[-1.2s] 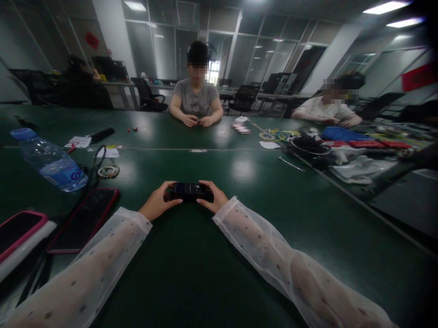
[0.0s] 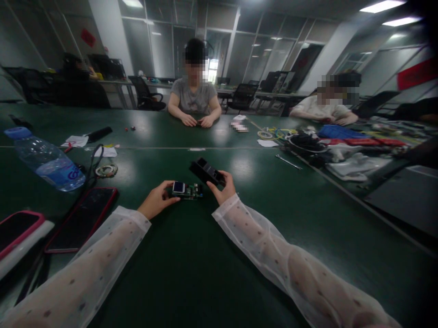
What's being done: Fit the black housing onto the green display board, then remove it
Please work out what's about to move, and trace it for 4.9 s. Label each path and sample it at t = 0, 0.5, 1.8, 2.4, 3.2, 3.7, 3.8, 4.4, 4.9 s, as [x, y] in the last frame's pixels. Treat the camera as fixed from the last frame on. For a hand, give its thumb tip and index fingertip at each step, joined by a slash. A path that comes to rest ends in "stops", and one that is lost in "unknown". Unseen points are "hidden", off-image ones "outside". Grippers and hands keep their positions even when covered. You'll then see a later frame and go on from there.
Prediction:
black plastic housing: [207, 173] [208, 179] [189, 190] [187, 189] [188, 191] [196, 180] [203, 176] [209, 178] [207, 178]
left hand: [179, 199]/[177, 184] [179, 199]/[178, 184] [180, 200]/[174, 176] [180, 199]/[178, 182] stops
right hand: [209, 183]/[218, 172] [209, 186]/[219, 174] [197, 197]/[197, 181] [197, 199]/[197, 182] [198, 200]/[199, 183] [201, 190]/[209, 176] [205, 185]/[214, 175] [210, 185]/[220, 174] [210, 186]/[219, 173]

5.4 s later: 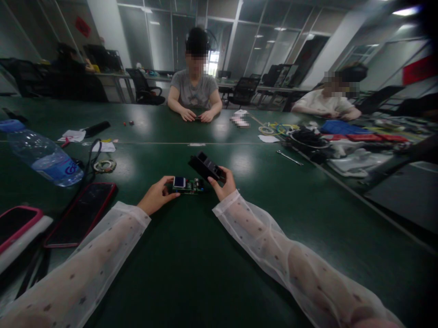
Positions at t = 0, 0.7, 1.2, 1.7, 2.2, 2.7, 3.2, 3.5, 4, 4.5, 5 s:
black plastic housing: [207, 169] [192, 181] [188, 184] [188, 185] [188, 186] [188, 186] [188, 187] [188, 186] [188, 188] [189, 186] [190, 184]
right hand: [210, 178]/[218, 168] [199, 191]/[200, 173] [197, 194]/[197, 177] [197, 196]/[200, 177] [197, 197]/[200, 179] [198, 197]/[201, 179] [197, 198]/[202, 180] [197, 197]/[202, 180] [198, 197]/[201, 181] [198, 196]/[201, 179] [198, 193]/[200, 178]

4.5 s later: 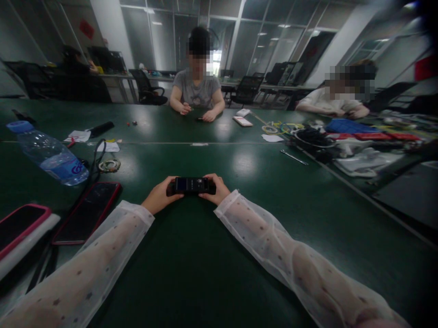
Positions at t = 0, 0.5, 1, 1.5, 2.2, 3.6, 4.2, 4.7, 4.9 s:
black plastic housing: [192, 186] [193, 184] [209, 169] [211, 171] [212, 169] [210, 169] [195, 179] [193, 183] [193, 183]
left hand: [182, 196]/[181, 180] [182, 195]/[179, 177] [181, 194]/[180, 178] [182, 195]/[180, 179] [183, 195]/[180, 181] [182, 194]/[180, 178] [182, 193]/[179, 177] [182, 194]/[176, 171] [181, 194]/[178, 172]
right hand: [201, 196]/[204, 179] [201, 193]/[203, 177] [209, 179]/[219, 169] [211, 179]/[222, 171] [210, 178]/[222, 171] [210, 178]/[221, 170] [202, 188]/[206, 172] [199, 193]/[202, 174] [199, 194]/[202, 174]

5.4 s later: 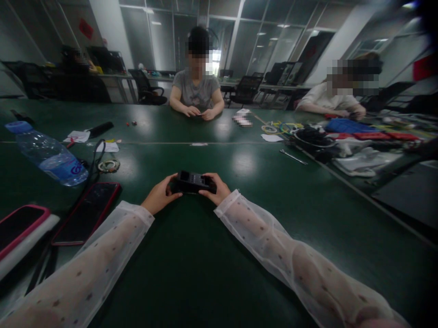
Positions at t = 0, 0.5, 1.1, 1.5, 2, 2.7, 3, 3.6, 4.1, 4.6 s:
black plastic housing: [196, 181] [211, 169] [211, 174] [209, 174] [199, 173] [193, 183] [192, 185] [191, 186] [209, 169] [211, 174]
right hand: [200, 192]/[203, 176] [212, 178]/[222, 169] [212, 180]/[222, 169] [211, 182]/[219, 171] [205, 185]/[211, 170] [198, 194]/[202, 174] [198, 195]/[201, 177] [199, 194]/[202, 178] [211, 179]/[221, 167] [212, 181]/[221, 169]

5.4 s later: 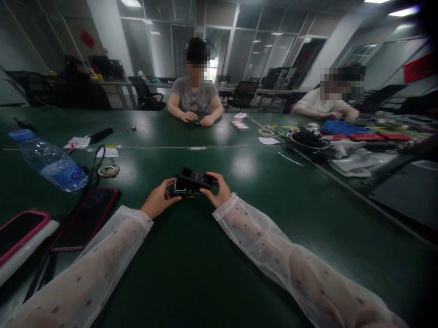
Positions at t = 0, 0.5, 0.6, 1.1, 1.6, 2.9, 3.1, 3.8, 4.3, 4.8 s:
black plastic housing: [195, 180] [193, 185] [192, 186] [190, 189] [200, 176] [199, 174] [194, 180] [191, 186] stops
right hand: [201, 189]/[208, 174] [199, 193]/[202, 177] [198, 194]/[201, 178] [197, 198]/[199, 180] [203, 187]/[211, 173] [205, 186]/[212, 171] [201, 190]/[207, 173] [200, 193]/[201, 177] [198, 196]/[200, 177] [197, 197]/[199, 177]

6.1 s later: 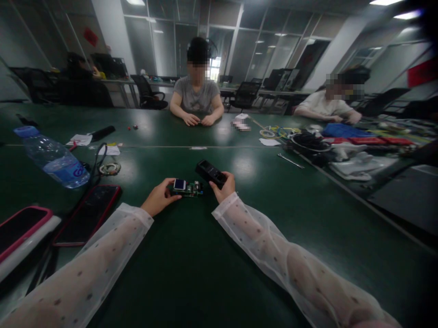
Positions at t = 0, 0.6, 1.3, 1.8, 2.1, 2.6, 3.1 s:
black plastic housing: [211, 174] [210, 177] [210, 178] [193, 180] [192, 184] [191, 186] [189, 187]
right hand: [213, 182]/[221, 173] [210, 185]/[220, 173] [211, 184]/[219, 174] [201, 190]/[205, 173] [199, 192]/[201, 175] [198, 196]/[200, 177] [198, 197]/[201, 181]

